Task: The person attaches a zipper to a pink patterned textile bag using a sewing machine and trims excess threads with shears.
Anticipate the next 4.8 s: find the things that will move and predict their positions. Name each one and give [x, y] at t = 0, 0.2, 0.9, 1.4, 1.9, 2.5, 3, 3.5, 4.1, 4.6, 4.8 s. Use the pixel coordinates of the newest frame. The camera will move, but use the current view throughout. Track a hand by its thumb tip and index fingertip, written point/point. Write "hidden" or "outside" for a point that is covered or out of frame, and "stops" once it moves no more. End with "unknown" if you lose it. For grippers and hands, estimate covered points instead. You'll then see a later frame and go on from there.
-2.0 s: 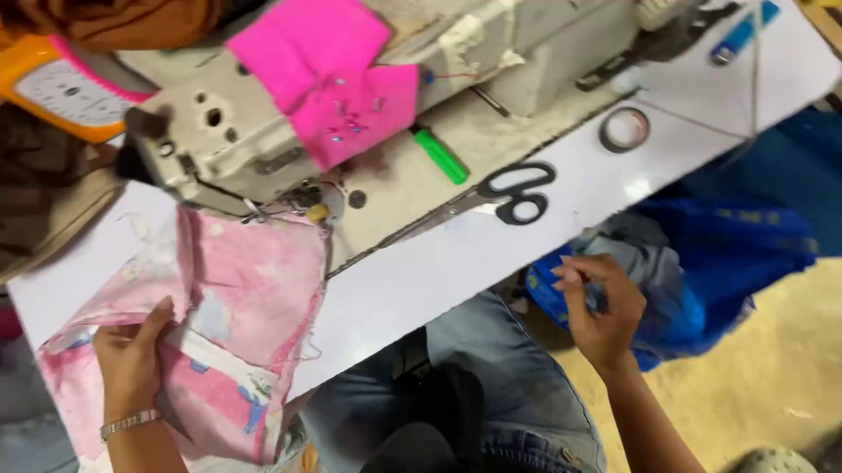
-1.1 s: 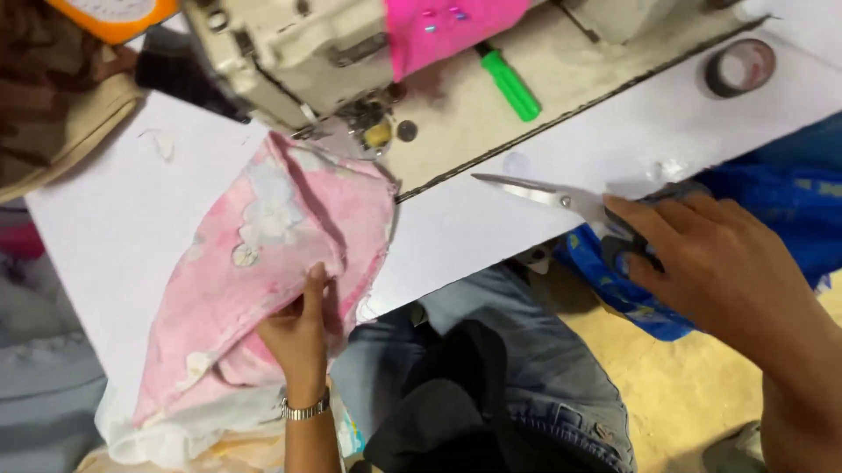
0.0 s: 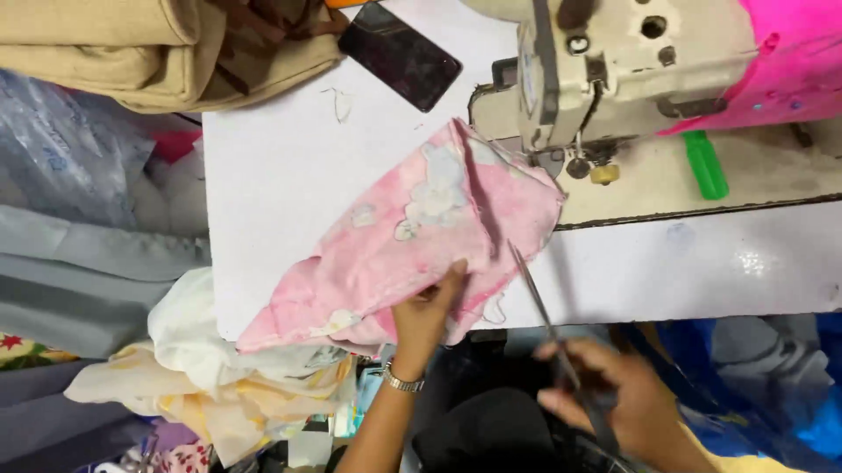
pink patterned fabric bag: [421, 243] [409, 244] [421, 242] hidden hidden [417, 261] [422, 250] [422, 244] [426, 245] [429, 246] [435, 248]
large black-handled shears: [563, 361] [646, 262] [702, 219] stops
small teal thread snips: hidden hidden hidden hidden outside [531, 322] [527, 324] [527, 324] [528, 323] [533, 326] [604, 306]
left hand: [462, 269]/[458, 290] [447, 271]/[442, 283] [457, 269]/[438, 259] unknown
right hand: [542, 398]/[540, 360] [648, 320]/[675, 252] [774, 319]/[766, 323] [818, 298]/[811, 305] outside [519, 326]/[526, 313] [517, 323]/[523, 318] [515, 323]/[524, 317] [516, 323]/[525, 316] [519, 321]/[533, 313] [575, 303]/[590, 300]

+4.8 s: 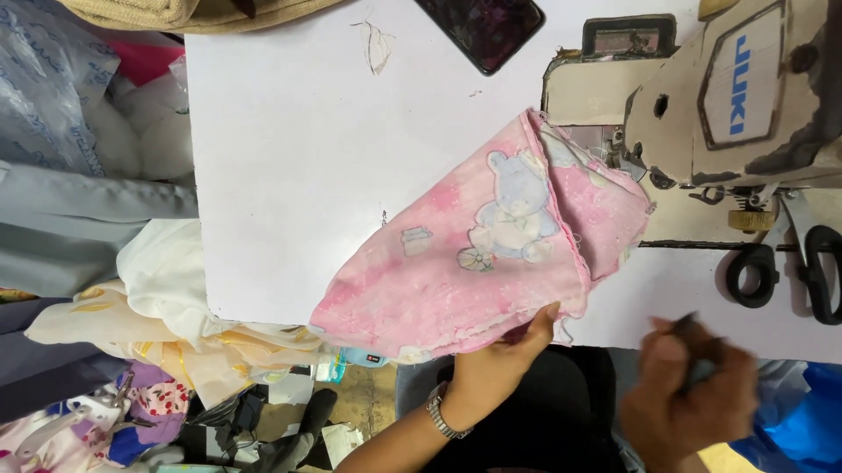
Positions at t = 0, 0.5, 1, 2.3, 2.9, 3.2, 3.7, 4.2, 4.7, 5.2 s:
small teal thread snips: [697, 342] [606, 334] [597, 337] [618, 341] [598, 339] [598, 338] [600, 340] [599, 339] [624, 350] [594, 333]
left hand: [559, 312]/[540, 308] [548, 310]/[539, 301] [549, 313]/[542, 311] [548, 313]/[531, 330] [547, 316]/[532, 312] [549, 318]/[531, 308] [544, 315]/[531, 312] [549, 317]/[535, 318] [551, 315]/[533, 317] [549, 304]/[542, 299]
right hand: [665, 335]/[675, 327] [594, 335]/[589, 335] [584, 337]/[582, 338] [610, 338]/[602, 334] [585, 339]/[585, 340] [584, 338]/[584, 338] [588, 337]/[585, 337] [585, 337]/[585, 336] [610, 339]/[600, 335] [584, 332]/[582, 334]

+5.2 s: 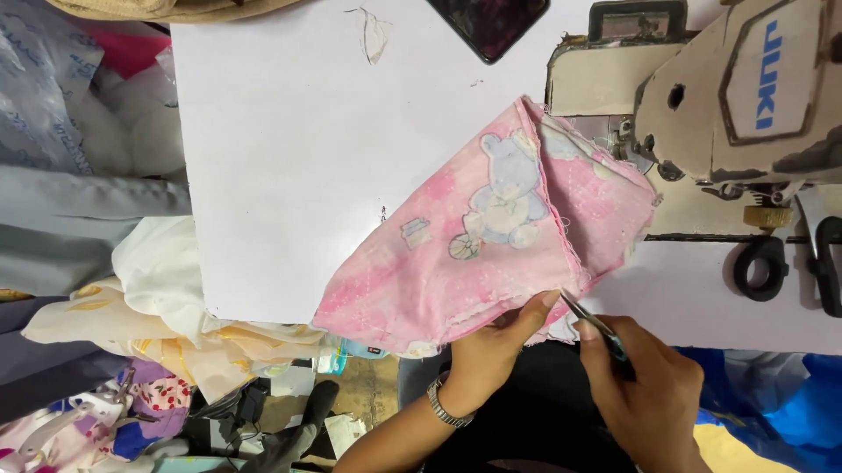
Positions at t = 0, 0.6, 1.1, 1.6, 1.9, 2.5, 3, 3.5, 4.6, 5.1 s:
pink patterned fabric bag: [495, 234] [493, 235] [491, 236] [494, 236] [496, 235] [495, 239] [488, 238] [485, 241] [449, 395] [512, 344]
small teal thread snips: [600, 330] [601, 330] [599, 326] [607, 329] [686, 322] [609, 295] [626, 284] [661, 282] hidden [653, 288]
left hand: [554, 301]/[546, 295] [552, 303]/[535, 289] [553, 303]/[529, 290] [561, 306]/[545, 299] [560, 301]/[544, 293] [559, 310]/[559, 284] [569, 310]/[559, 282] [539, 283]/[533, 270] [53, 321]/outside [494, 286]/[512, 242]
right hand: [589, 329]/[587, 331] [587, 327]/[586, 326] [585, 322]/[586, 325] [600, 324]/[588, 326] [672, 319]/[654, 316] [573, 293]/[591, 287] [592, 286]/[607, 281] [629, 278]/[656, 265] [676, 307]/[735, 356] [620, 266]/[651, 263]

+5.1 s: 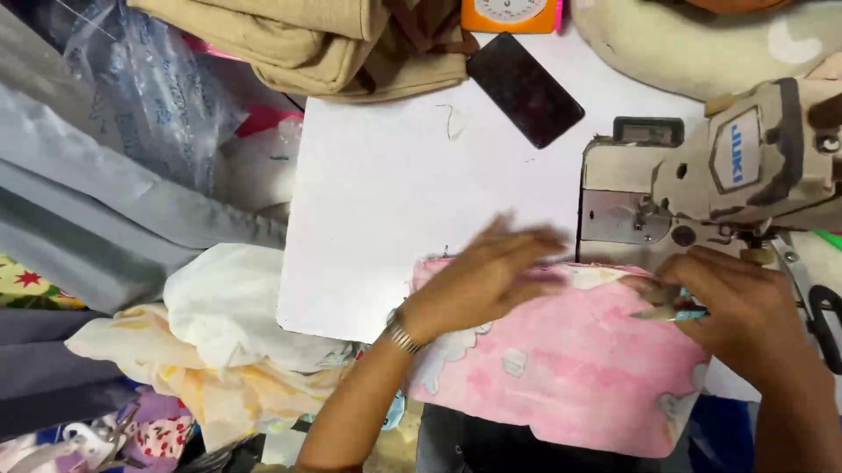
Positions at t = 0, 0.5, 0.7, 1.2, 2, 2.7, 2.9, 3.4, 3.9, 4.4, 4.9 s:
pink patterned fabric bag: [559, 348] [559, 342] [560, 342] [560, 343] [556, 344] [557, 343] [558, 343] [557, 353] [552, 324] [551, 332] [553, 334]
small teal thread snips: [674, 309] [612, 364] [615, 361] [607, 369] [605, 369] [604, 369] [608, 373] [607, 354] [606, 333] [597, 343] [597, 347]
left hand: [551, 290]/[563, 261] [570, 292]/[572, 298] [568, 299]/[572, 305] [575, 307]/[571, 313] [571, 309]/[566, 317] [575, 311]/[568, 320] [578, 310]/[568, 322] [551, 302]/[551, 308] [567, 288]/[575, 270] [562, 292]/[561, 267] [566, 299]/[564, 270]
right hand: [646, 291]/[671, 289] [598, 377]/[600, 384] [590, 365]/[592, 364] [592, 366]/[589, 359] [589, 365]/[595, 359] [587, 363]/[591, 359] [590, 365]/[600, 357] [731, 403]/[739, 423] [587, 329]/[577, 319] [591, 333]/[573, 323] [586, 339]/[582, 325]

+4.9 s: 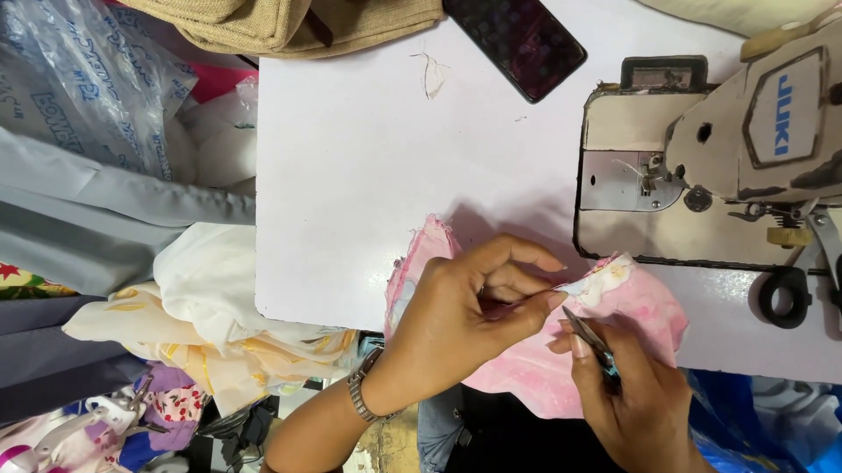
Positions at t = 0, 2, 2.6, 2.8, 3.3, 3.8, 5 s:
small teal thread snips: [595, 347] hidden [634, 314] [639, 308] [654, 313] [663, 292] [598, 350]
left hand: [558, 307]/[557, 271] [546, 282]/[524, 261] [555, 337]/[564, 273] [547, 327]/[566, 268] [554, 323]/[571, 260] [551, 312]/[571, 257] [548, 300]/[548, 308]
right hand: [583, 337]/[579, 321] [717, 387]/[736, 374] [582, 310]/[595, 309] [598, 309]/[607, 305] [595, 314]/[607, 305] [619, 302]/[638, 284] [582, 351]/[582, 370]

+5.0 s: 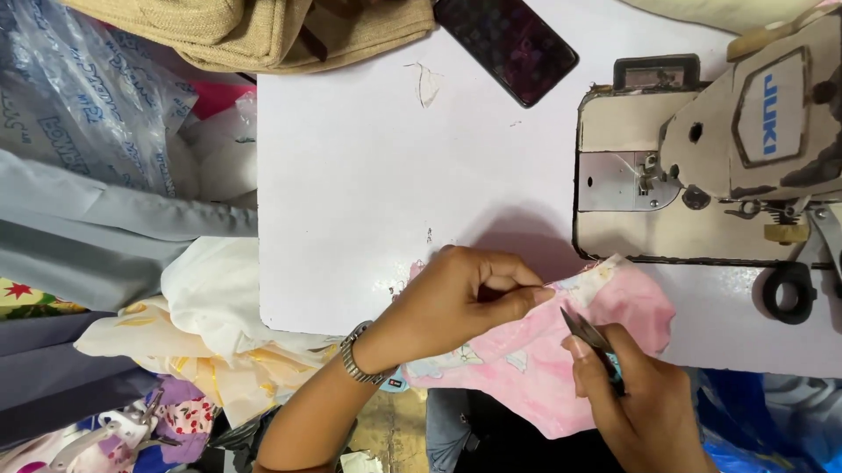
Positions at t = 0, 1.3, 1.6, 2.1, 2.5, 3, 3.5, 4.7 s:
left hand: [543, 300]/[544, 308] [546, 305]/[550, 311] [545, 303]/[549, 311] [546, 304]/[551, 309] [545, 308]/[550, 311] [550, 305]/[550, 314] [554, 317]/[560, 321] [560, 318]/[561, 324]
right hand: [581, 350]/[582, 369] [575, 346]/[574, 331] [577, 349]/[576, 333] [575, 343]/[573, 329] [584, 344]/[584, 337] [589, 355]/[587, 347] stops

